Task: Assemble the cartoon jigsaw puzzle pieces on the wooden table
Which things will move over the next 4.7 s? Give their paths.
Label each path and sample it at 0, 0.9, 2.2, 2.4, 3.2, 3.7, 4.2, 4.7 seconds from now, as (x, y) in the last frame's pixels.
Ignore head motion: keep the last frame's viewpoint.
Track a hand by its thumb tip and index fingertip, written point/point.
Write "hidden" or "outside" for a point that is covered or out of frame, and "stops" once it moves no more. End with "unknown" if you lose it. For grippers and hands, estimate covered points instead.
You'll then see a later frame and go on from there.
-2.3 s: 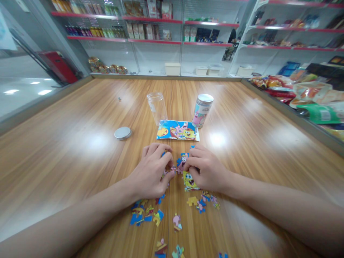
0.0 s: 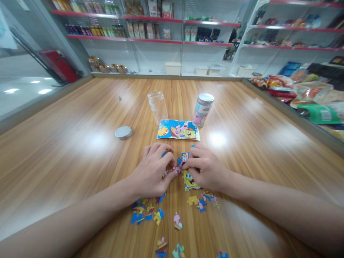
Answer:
left hand: (176, 171)/(173, 167) (173, 170)/(174, 165) (143, 150)/(143, 147) (142, 152)/(142, 146) (163, 156)/(165, 162) (170, 165)/(178, 167) (171, 164)/(178, 167) (172, 168)/(185, 165)
right hand: (190, 164)/(184, 170) (191, 164)/(184, 170) (192, 168)/(189, 176) (193, 166)/(189, 175) (203, 146)/(199, 148) (196, 146)/(192, 146) (194, 146)/(191, 146) (193, 144)/(189, 143)

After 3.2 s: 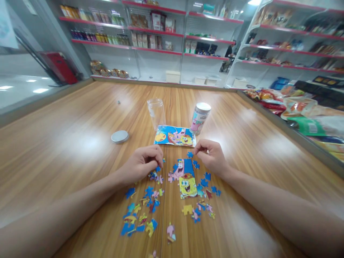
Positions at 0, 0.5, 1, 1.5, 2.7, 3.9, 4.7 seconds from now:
blue puzzle piece: (190, 155) (188, 156) (186, 154) (185, 154) (183, 154) (182, 159) (180, 159)
left hand: (159, 162)/(161, 169) (165, 172)/(173, 175) (166, 172)/(173, 175) (167, 176)/(181, 173) (167, 176)/(179, 173) stops
right hand: (199, 154)/(196, 156) (192, 154)/(188, 154) (190, 153)/(187, 153) (189, 152)/(185, 151) (188, 153)/(189, 155) (186, 158)/(189, 159) (184, 159)/(188, 162)

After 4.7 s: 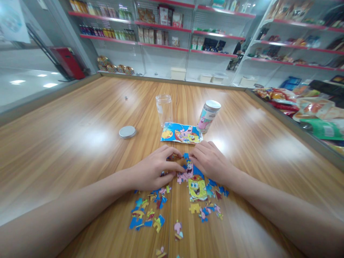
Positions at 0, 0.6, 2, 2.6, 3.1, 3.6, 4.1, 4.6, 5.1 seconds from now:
pink puzzle piece: (181, 178) (181, 178) (181, 178) (181, 178) (181, 178) (181, 178) (180, 172) stops
blue puzzle piece: (187, 156) (187, 156) (186, 158) (186, 163) (185, 163) (186, 163) (184, 159) stops
assembled SpongeBob and Patrick puzzle section: (196, 180) (196, 180) (196, 180) (196, 180) (196, 180) (196, 178) (195, 173) (193, 172) (191, 172)
right hand: (191, 157)/(194, 159) (189, 157)/(191, 156) (191, 157)/(190, 156) (190, 158)/(190, 161) (196, 161)/(187, 166) (200, 160)/(190, 160) (202, 157)/(192, 159) (198, 162)/(188, 166) (196, 172)/(190, 181)

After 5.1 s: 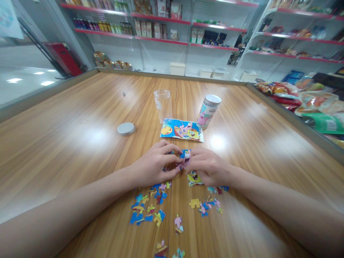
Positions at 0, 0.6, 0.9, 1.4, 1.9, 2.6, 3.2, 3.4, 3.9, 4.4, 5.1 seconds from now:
right hand: (196, 168)/(190, 176) (199, 172)/(200, 182) (201, 174)/(206, 182) (203, 180)/(208, 185) (201, 184)/(207, 190) (197, 166)/(193, 174) (199, 169)/(198, 178) (200, 171)/(194, 179) (198, 166)/(200, 175) (198, 169)/(201, 176) (199, 166)/(197, 176)

